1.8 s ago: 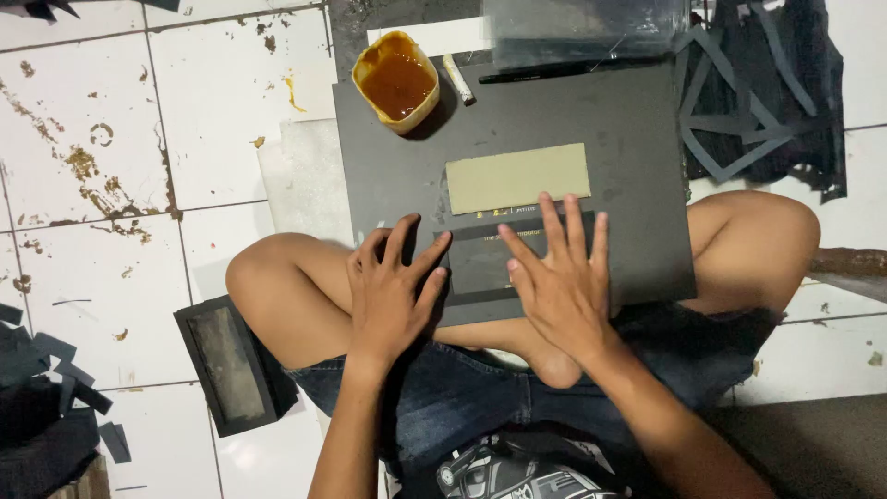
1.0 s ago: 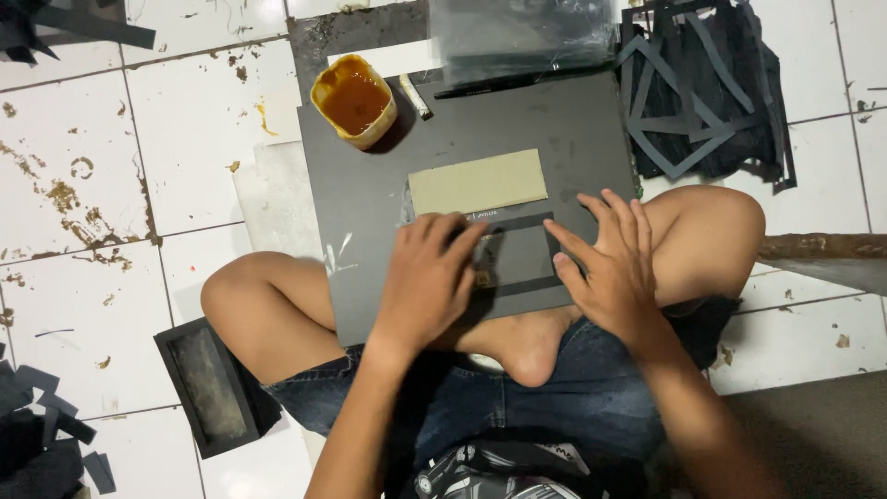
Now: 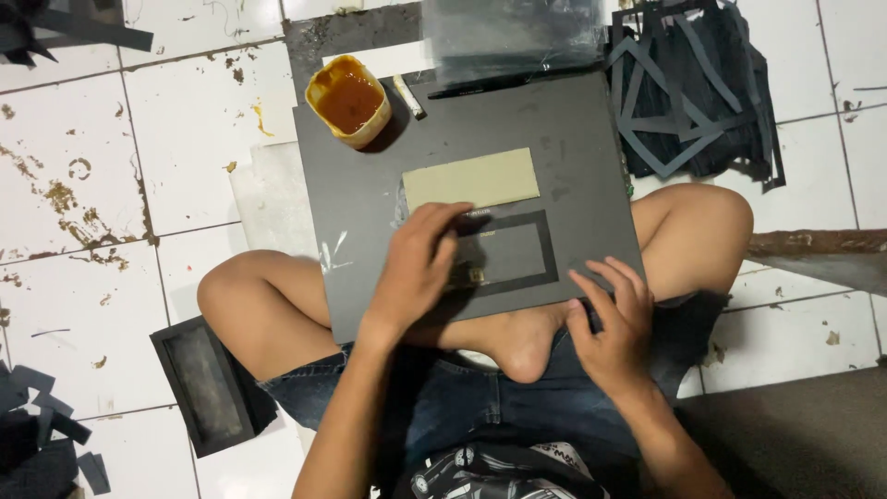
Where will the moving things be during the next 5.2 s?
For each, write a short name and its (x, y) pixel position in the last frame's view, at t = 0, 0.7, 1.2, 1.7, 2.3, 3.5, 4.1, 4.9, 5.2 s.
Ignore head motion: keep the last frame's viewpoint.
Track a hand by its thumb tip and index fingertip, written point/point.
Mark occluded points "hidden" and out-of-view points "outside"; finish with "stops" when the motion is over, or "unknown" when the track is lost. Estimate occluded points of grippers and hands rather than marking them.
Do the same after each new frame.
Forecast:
left hand: (449, 237)/(475, 207) (394, 246)/(378, 233) (395, 246)/(379, 234) (399, 257)/(397, 233) (435, 266)/(442, 229) (541, 303)/(526, 245) stops
right hand: (575, 301)/(568, 272) (405, 283)/(389, 257) (426, 333)/(410, 297) (552, 251)/(542, 233) (557, 249)/(553, 227) (543, 245)/(537, 238) (540, 245)/(536, 242) (543, 225)/(557, 224) (540, 244)/(557, 226)

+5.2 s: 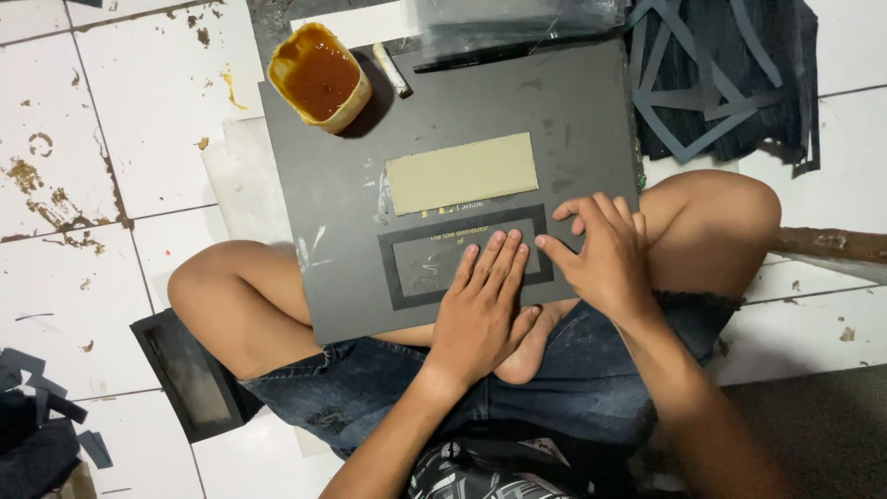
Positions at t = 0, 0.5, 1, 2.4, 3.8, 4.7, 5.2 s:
black paper frame with clear film window: (466, 258) (464, 262) (469, 264) (468, 270) (189, 365) (185, 368) (172, 367)
left hand: (539, 308)/(527, 244) (469, 275)/(484, 236) (387, 270)/(389, 230) (388, 270)/(383, 259) (201, 433)/(197, 422) (191, 428)/(187, 419) (237, 373)/(162, 382)
right hand: (540, 241)/(560, 222) (557, 263)/(564, 207) (556, 251)/(533, 219) (560, 230)/(572, 189) (171, 298)/(168, 296) (163, 305)/(162, 301) (124, 297)/(116, 294)

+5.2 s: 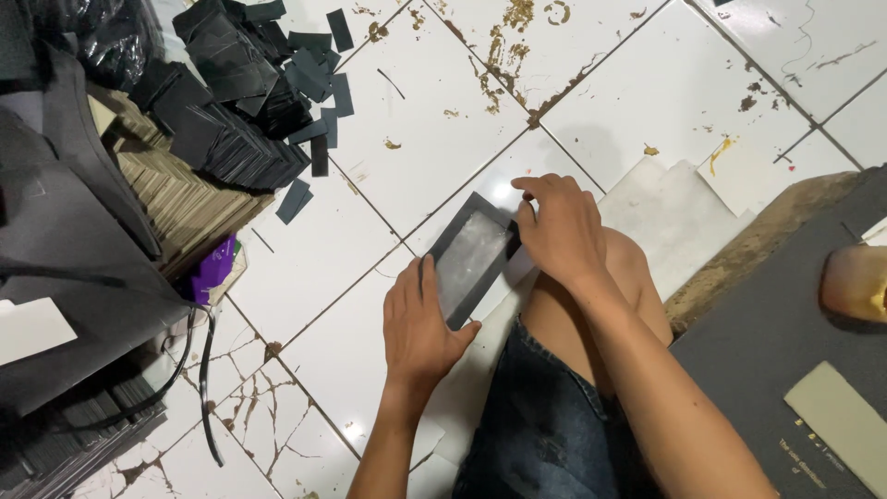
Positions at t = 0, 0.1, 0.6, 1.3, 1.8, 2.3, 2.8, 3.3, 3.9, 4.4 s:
black paper frame with clear film window: (462, 266) (462, 267) (462, 267) (439, 255) (453, 261) stops
left hand: (479, 322)/(429, 256) (471, 320)/(428, 254) (451, 295)/(399, 249) (482, 270)/(438, 223) (384, 232)/(362, 205) (699, 402)/(688, 422) outside outside outside (746, 476)/(749, 475)
right hand: (528, 204)/(514, 188) (531, 201)/(521, 184) (577, 219)/(580, 190) (674, 448)/(666, 420) (730, 488)/(732, 462) outside outside outside outside outside

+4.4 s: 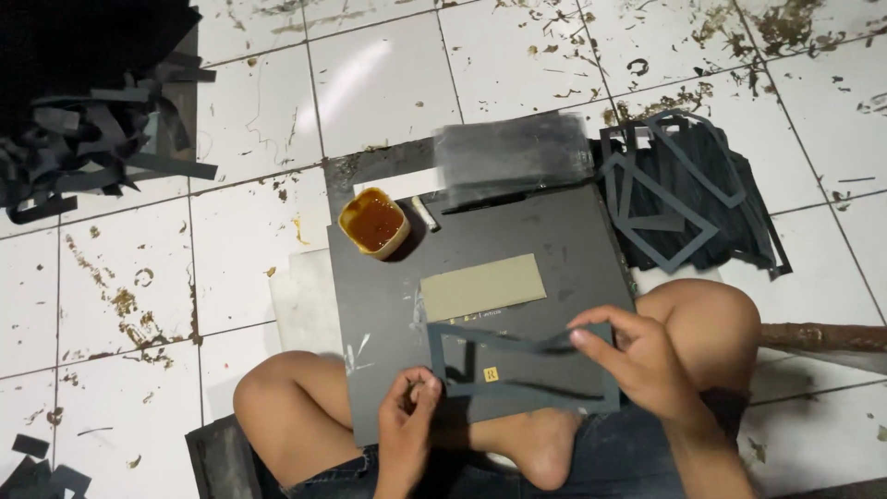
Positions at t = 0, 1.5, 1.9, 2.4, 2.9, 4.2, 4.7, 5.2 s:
blue-grey paper frame: (524, 367) (478, 283) (474, 284) (474, 285) (474, 286) (476, 291) stops
left hand: (434, 390)/(439, 385) (427, 335)/(423, 306) (408, 287)/(399, 262) (409, 279)/(401, 268) (406, 271)/(400, 271) (415, 302)/(418, 279) (421, 343)/(430, 322) (418, 349)/(428, 324)
right hand: (580, 343)/(572, 332) (543, 287)/(535, 262) (539, 286)/(533, 262) (539, 286)/(532, 262) (538, 289)/(532, 263) (541, 293)/(531, 276) (545, 304)/(534, 280) (528, 321)/(512, 307)

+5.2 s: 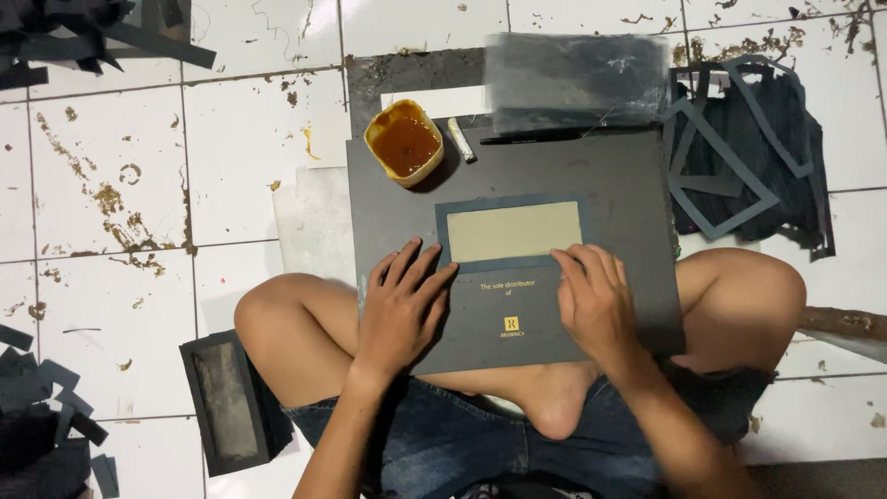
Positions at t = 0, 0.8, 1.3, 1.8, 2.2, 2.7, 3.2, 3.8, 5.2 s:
left hand: (444, 287)/(458, 262) (440, 283)/(451, 265) (430, 280)/(438, 258) (433, 283)/(446, 266) (433, 281)/(444, 266) (432, 289)/(453, 266) (436, 290)/(452, 258) (462, 252)/(453, 212) (456, 243)/(453, 213)
right hand: (564, 269)/(549, 252) (500, 290)/(492, 267) (454, 292)/(437, 272) (463, 302)/(449, 273) (464, 304)/(449, 274) (490, 305)/(485, 268) (598, 283)/(591, 256) (572, 235)/(571, 205) (577, 237)/(575, 206)

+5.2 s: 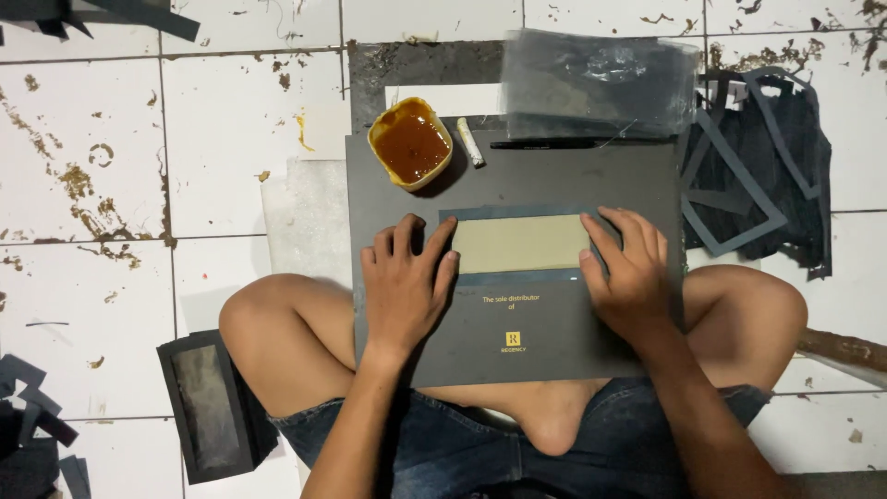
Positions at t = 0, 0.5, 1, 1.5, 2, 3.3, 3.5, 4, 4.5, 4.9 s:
small white glue applicator stick: (470, 143) (470, 143) (470, 143) (470, 143) (470, 143) (470, 143) (470, 143) (480, 143) (491, 149) (440, 128)
left hand: (456, 251)/(454, 219) (455, 252)/(457, 222) (451, 253)/(454, 226) (450, 253)/(435, 211) (440, 250)/(447, 219) (451, 252)/(458, 225) (449, 258)/(451, 223) (441, 249)/(437, 223) (427, 243)/(421, 218) (427, 247)/(422, 222)
right hand: (581, 248)/(581, 215) (590, 260)/(587, 233) (593, 294)/(591, 271) (500, 307)/(509, 266) (459, 312)/(461, 270) (598, 269)/(594, 243) (599, 315)/(599, 284) (478, 167)/(495, 132) (491, 163)/(497, 146) (443, 134)/(433, 117)

